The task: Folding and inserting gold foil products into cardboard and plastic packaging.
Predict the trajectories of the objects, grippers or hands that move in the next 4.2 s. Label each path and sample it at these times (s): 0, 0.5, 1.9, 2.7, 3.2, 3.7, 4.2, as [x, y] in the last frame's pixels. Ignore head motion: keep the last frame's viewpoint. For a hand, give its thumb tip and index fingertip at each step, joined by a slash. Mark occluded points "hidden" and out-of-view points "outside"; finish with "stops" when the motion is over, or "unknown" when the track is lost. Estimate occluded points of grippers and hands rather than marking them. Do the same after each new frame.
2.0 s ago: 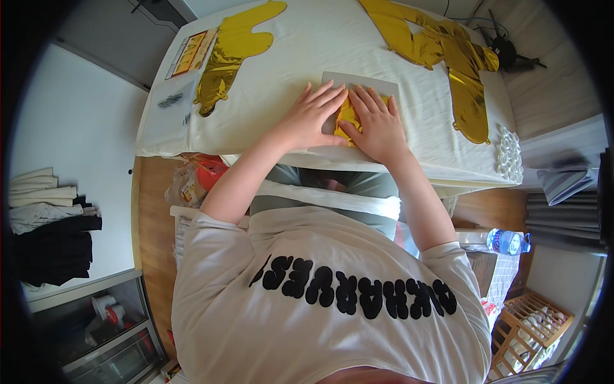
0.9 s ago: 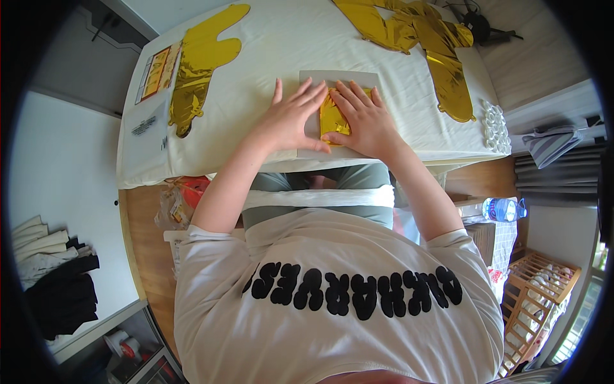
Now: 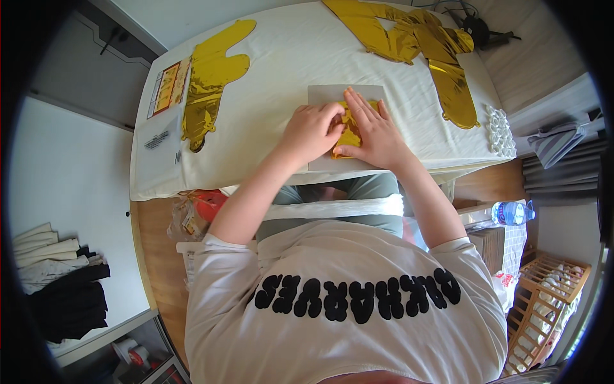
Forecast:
clear plastic bag with warning text: [159, 151] [159, 151] [159, 151] [159, 151] [159, 151] [160, 152] [143, 159]
left hand: [340, 130]/[340, 117] [366, 144]/[353, 101] [357, 158]/[348, 96] [339, 146]/[328, 98] [157, 165]/[149, 159] [168, 154]/[160, 147] [127, 152]/[127, 150]
right hand: [335, 147]/[347, 94] [378, 120]/[376, 89] [329, 122]/[351, 84] [331, 131]/[344, 97] [330, 138]/[344, 97] [334, 134]/[347, 96] [335, 132]/[345, 96]

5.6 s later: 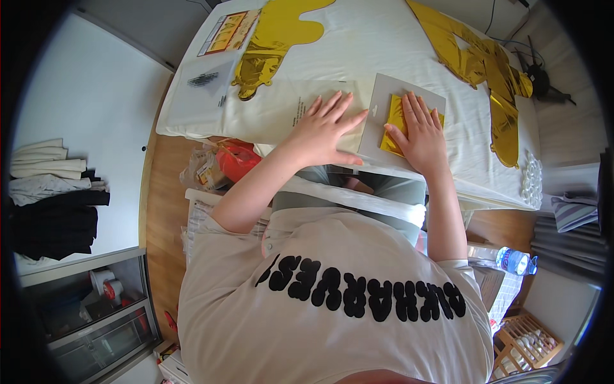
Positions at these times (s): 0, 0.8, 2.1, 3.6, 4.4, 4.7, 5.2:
folded gold foil balloon: [412, 130] [412, 130] [412, 130] [414, 139] [400, 134] [390, 132] [387, 132]
gray cardboard backing card: [403, 125] [403, 125] [403, 125] [404, 133] [388, 129] [387, 129] [380, 128]
clear plastic bag with warning text: [321, 117] [331, 112] [336, 116] [350, 113] stops
left hand: [357, 164]/[365, 111] [382, 136]/[369, 90] [377, 129]/[364, 93] [375, 119]/[378, 93] [378, 127]/[375, 98] [383, 127]/[376, 96] [387, 128]/[380, 95]

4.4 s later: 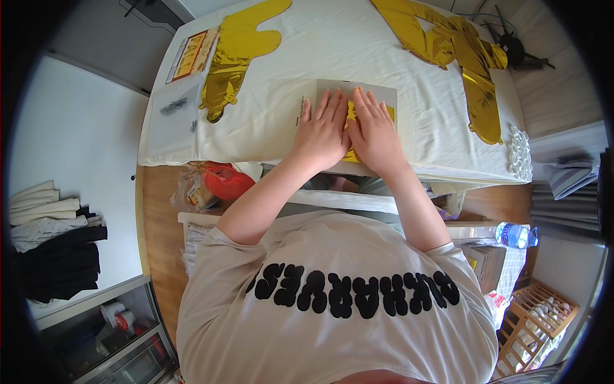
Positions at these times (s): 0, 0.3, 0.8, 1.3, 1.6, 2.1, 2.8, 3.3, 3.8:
folded gold foil balloon: [366, 132] [355, 132] [352, 134] [343, 133] [342, 133] [341, 135] [337, 132] [336, 125] [325, 135]
gray cardboard backing card: [357, 128] [354, 128] [348, 130] [340, 130] [339, 130] [339, 130] [335, 126] [334, 120] [327, 134]
clear plastic bag with warning text: [317, 117] [314, 118] [315, 120] [311, 122] [312, 121] [317, 118] [319, 115] [323, 114] [324, 132]
left hand: [349, 126]/[342, 96] [354, 125]/[342, 95] [357, 126]/[346, 94] [366, 146]/[348, 95] [367, 156]/[348, 94] [364, 151]/[352, 95] [358, 149]/[361, 100] [358, 149]/[365, 103] [245, 182]/[275, 185]
right hand: [353, 120]/[357, 92] [378, 147]/[382, 113] [374, 168]/[375, 119] [364, 165]/[367, 118] [374, 170]/[376, 119] [367, 174]/[369, 128] [365, 163]/[364, 135] [351, 156]/[358, 127] [362, 177]/[356, 159]

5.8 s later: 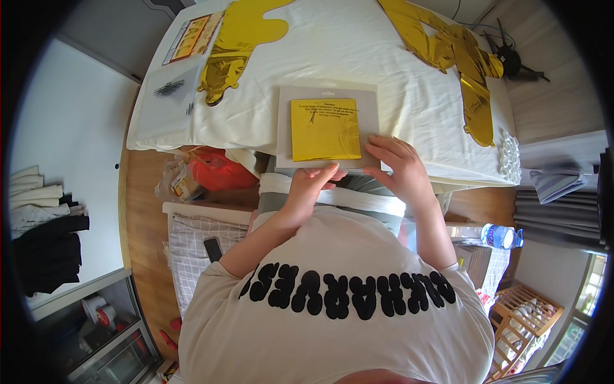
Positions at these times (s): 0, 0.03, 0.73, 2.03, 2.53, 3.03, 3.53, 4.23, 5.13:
folded gold foil balloon: [324, 129] [325, 129] [324, 134] [324, 172] [326, 174] [323, 166] [327, 131] [353, 117] [360, 115]
gray cardboard backing card: [327, 127] [327, 127] [327, 131] [328, 175] [334, 177] [327, 170] [336, 136] [355, 116] [357, 114]
clear plastic bag with warning text: [327, 124] [328, 124] [327, 129] [326, 175] [332, 177] [325, 170] [334, 137] [355, 118] [357, 117]
left hand: [333, 164]/[339, 165] [333, 164]/[339, 166] [330, 178]/[335, 173] [279, 193]/[291, 188] [281, 187]/[294, 185] [283, 177]/[290, 179] [294, 153]/[298, 153] [341, 156]/[350, 126] [327, 125]/[312, 78]
right hand: [369, 173]/[371, 145] [369, 173]/[370, 147] [354, 177]/[352, 163] [376, 148]/[376, 152] [377, 147]/[371, 156] [372, 150]/[370, 150] [380, 123]/[382, 102] [369, 177]/[366, 169] [347, 173]/[355, 140]

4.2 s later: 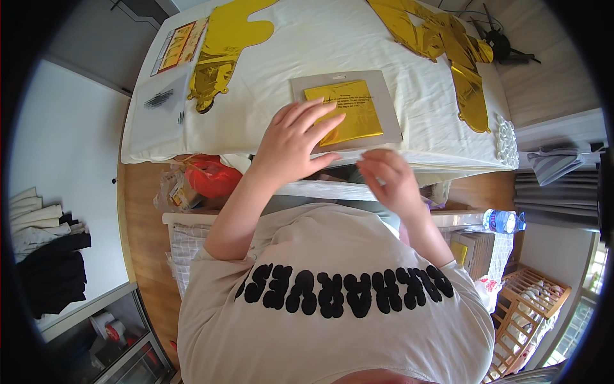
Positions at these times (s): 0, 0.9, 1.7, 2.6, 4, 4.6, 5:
left hand: [336, 153]/[341, 122] [318, 123]/[299, 77] [346, 98]/[355, 72] [359, 111]/[363, 85] [361, 142]/[369, 92] [363, 129]/[370, 91] unknown
right hand: [365, 172]/[362, 164] [343, 170]/[348, 136] [344, 166]/[349, 133] [338, 172]/[343, 135] [495, 83]/[497, 81] [457, 112]/[456, 102] [425, 151]/[420, 130]

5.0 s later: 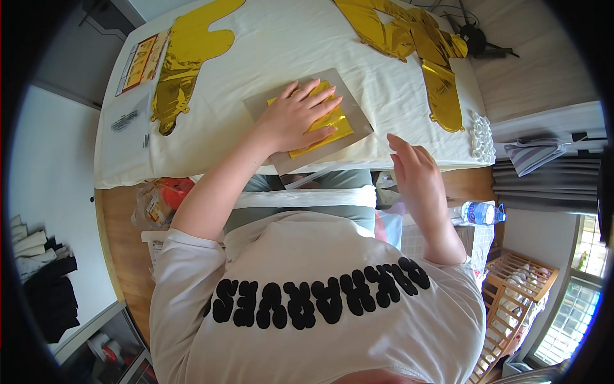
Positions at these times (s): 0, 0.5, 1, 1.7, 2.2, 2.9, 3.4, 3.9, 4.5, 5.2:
folded gold foil balloon: [309, 119] [309, 119] [309, 119] [309, 119] [309, 119] [313, 116] [312, 123] [311, 127] [313, 129] [304, 138]
gray cardboard backing card: [309, 119] [309, 119] [309, 119] [309, 119] [309, 119] [311, 118] [310, 123] [309, 128] [310, 129] [301, 140]
clear plastic bag with warning text: [310, 122] [310, 122] [310, 122] [311, 120] [312, 121] [311, 121] [311, 126] [309, 131] [310, 132] [301, 142]
right hand: [396, 158]/[390, 137] [385, 160]/[381, 124] [367, 136]/[371, 110] [368, 143]/[368, 131] [369, 150]/[368, 136] [297, 187]/[291, 182] [300, 194]/[296, 191] [299, 199]/[294, 192] [301, 200]/[294, 197] [478, 180]/[470, 165]

